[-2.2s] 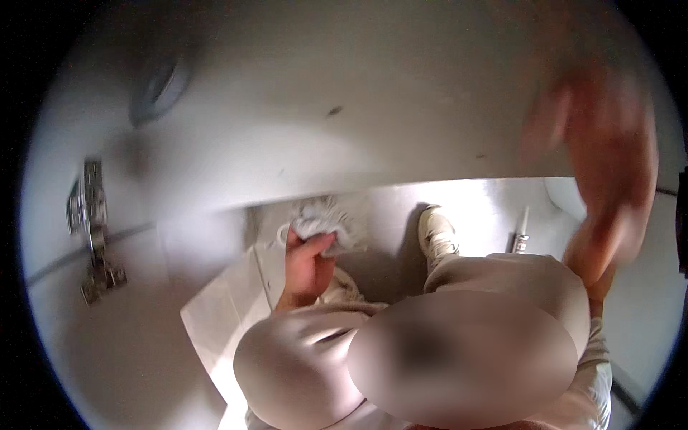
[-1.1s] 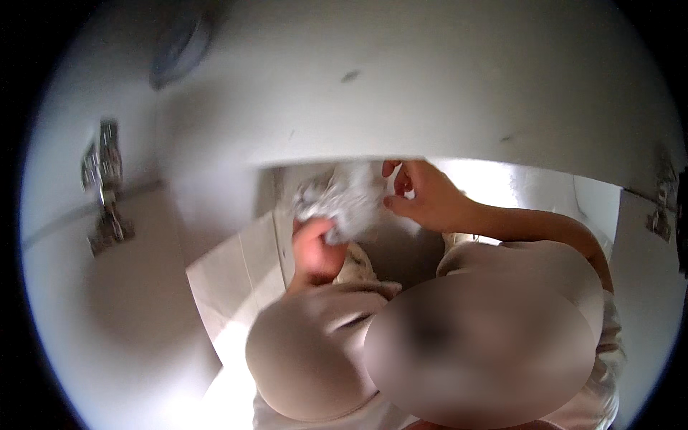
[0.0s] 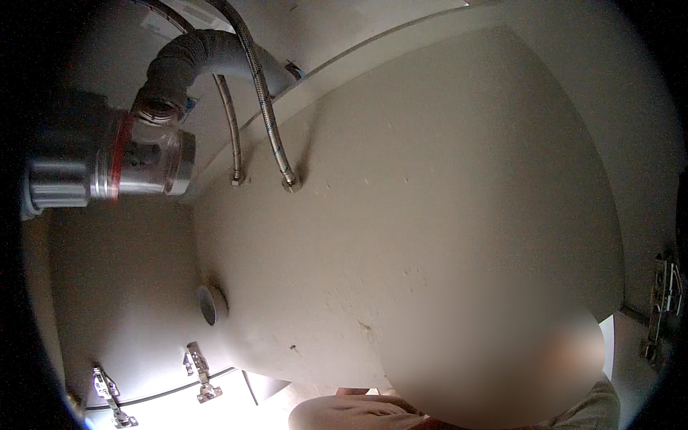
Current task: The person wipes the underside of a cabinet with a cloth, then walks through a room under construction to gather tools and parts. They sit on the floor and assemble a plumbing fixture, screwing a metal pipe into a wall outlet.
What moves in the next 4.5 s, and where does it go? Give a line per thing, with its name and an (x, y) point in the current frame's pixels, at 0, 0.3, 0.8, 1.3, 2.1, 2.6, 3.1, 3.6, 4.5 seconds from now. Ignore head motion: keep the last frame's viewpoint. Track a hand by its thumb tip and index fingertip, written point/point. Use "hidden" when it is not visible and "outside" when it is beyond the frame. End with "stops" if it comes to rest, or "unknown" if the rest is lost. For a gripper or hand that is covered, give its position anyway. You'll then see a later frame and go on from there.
left hand: (349, 354)/(354, 342) (350, 355)/(353, 342) (352, 355)/(352, 341) (361, 366)/(359, 348) (374, 376)/(370, 350) (371, 379)/(366, 351) stops
right hand: (501, 332)/(507, 314) (503, 331)/(509, 313) (507, 332)/(513, 315) (509, 337)/(517, 317) (194, 330)/(177, 243) (196, 69)/(160, 49) (183, 66)/(150, 48) (186, 67)/(150, 48) (192, 62)/(158, 30)

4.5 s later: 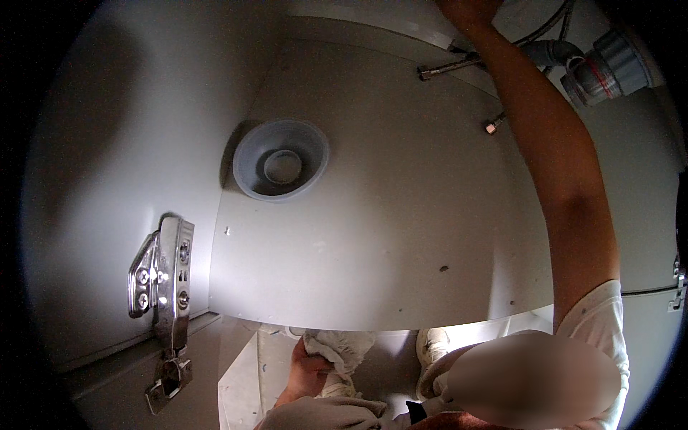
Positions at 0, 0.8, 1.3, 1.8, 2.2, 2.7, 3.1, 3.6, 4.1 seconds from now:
white cloth rag: (338, 347) (337, 347) (336, 343) (341, 339) (341, 330) (336, 331) (341, 333) (338, 326) (353, 317)
left hand: (329, 363)/(329, 330) (327, 364)/(325, 328) (327, 364)/(326, 332) (334, 358)/(329, 324) (339, 353)/(337, 320) (357, 354)/(340, 322) (358, 347)/(334, 322) (348, 338)/(330, 316) (374, 343)/(356, 309)
right hand: outside outside outside (468, 146)/(458, 69) (391, 355)/(381, 308) (347, 326)/(358, 278) (357, 340)/(371, 283) (386, 337)/(404, 279) (366, 317)/(380, 267)

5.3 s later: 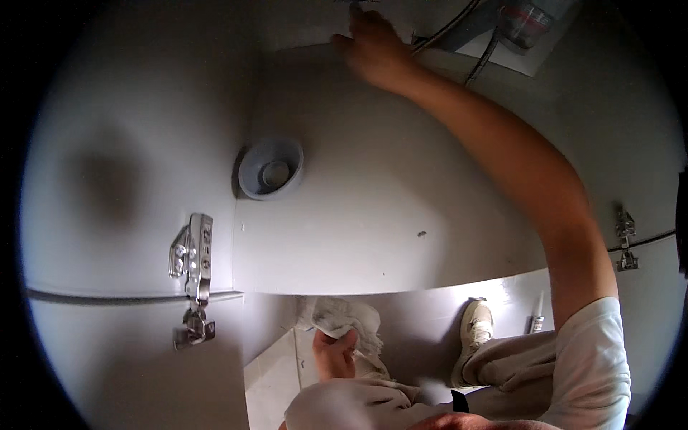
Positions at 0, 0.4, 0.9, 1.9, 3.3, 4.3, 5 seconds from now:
white cloth rag: (346, 320) (347, 334) (351, 338) (354, 339) (358, 332) stops
left hand: (353, 333)/(341, 317) (348, 336)/(337, 321) (349, 331)/(337, 315) (351, 335)/(342, 319) (359, 335)/(354, 317) stops
right hand: (331, 35)/(346, 11) (309, 10)/outside (306, 6)/outside (306, 5)/outside (318, 22)/(343, 5) (337, 42)/(322, 35) (359, 61)/(351, 31)

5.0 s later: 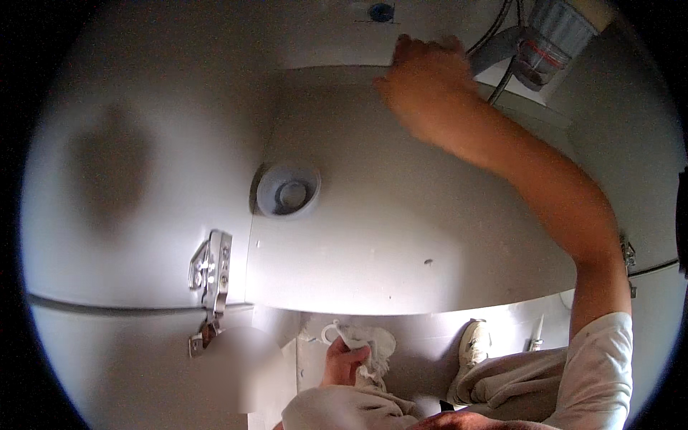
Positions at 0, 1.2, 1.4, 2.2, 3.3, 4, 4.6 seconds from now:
white cloth rag: (365, 343) (362, 332) (362, 333) (351, 339) (342, 335) (341, 334) (347, 342)
left hand: (366, 348)/(362, 333) (381, 351)/(369, 325) (378, 351)/(365, 326) (369, 353)/(353, 327) (350, 345)/(345, 320) (351, 331)/(340, 321) (355, 342)/(346, 328)
right hand: (398, 83)/(393, 50) (395, 366)/(367, 335) (392, 363)/(364, 331) (385, 364)/(366, 339) (393, 362)/(363, 330) (457, 401)/(426, 381) (404, 32)/(435, 30)

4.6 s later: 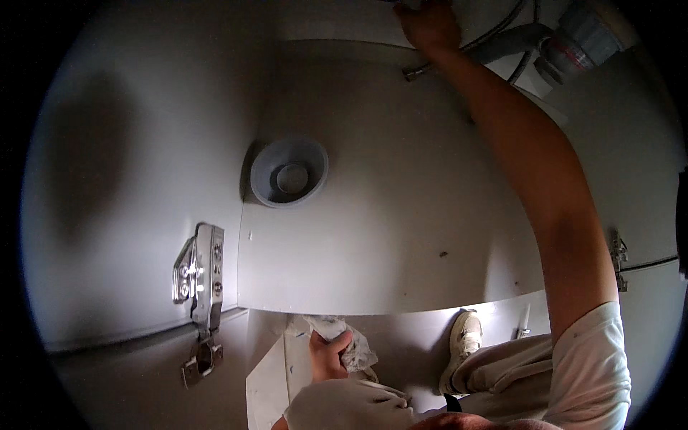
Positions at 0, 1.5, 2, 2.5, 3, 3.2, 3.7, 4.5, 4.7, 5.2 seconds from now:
white cloth rag: (339, 334) (359, 349) (360, 348) (359, 347) (358, 346) (353, 336) (349, 321) (359, 322) (357, 324) (351, 307)
left hand: (347, 334)/(336, 319) (356, 335)/(352, 323) (356, 332)/(350, 320) (356, 334)/(353, 324) (356, 335)/(351, 327) (360, 333)/(353, 323) (358, 333)/(353, 310) (374, 340)/(359, 313) (370, 340)/(353, 313) (366, 323)/(348, 294)
right hand: (402, 7)/(433, 8) outside outside outside outside outside (436, 368)/(429, 342) (380, 321)/(381, 289) (375, 324)/(379, 295) (378, 311)/(380, 284)

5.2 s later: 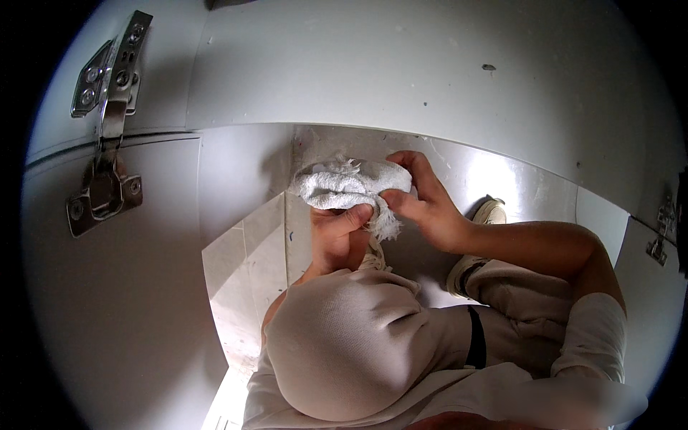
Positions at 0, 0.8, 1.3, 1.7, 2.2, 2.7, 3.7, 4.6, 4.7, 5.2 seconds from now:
white cloth rag: (353, 187) (352, 179) (323, 181) (347, 191) (371, 225) (368, 220) (369, 212) (357, 184) (357, 183) (350, 175)
left hand: (368, 209)/(350, 171) (375, 206)/(356, 164) (341, 195)/(323, 170) (355, 201)/(342, 170) (362, 207)/(359, 189) (364, 199)/(365, 187) (364, 199)/(356, 172) (369, 206)/(363, 170) (363, 208)/(359, 169) (371, 203)/(366, 161)
right hand: (384, 195)/(392, 162) (384, 200)/(393, 155) (460, 69)/(426, 28) unknown

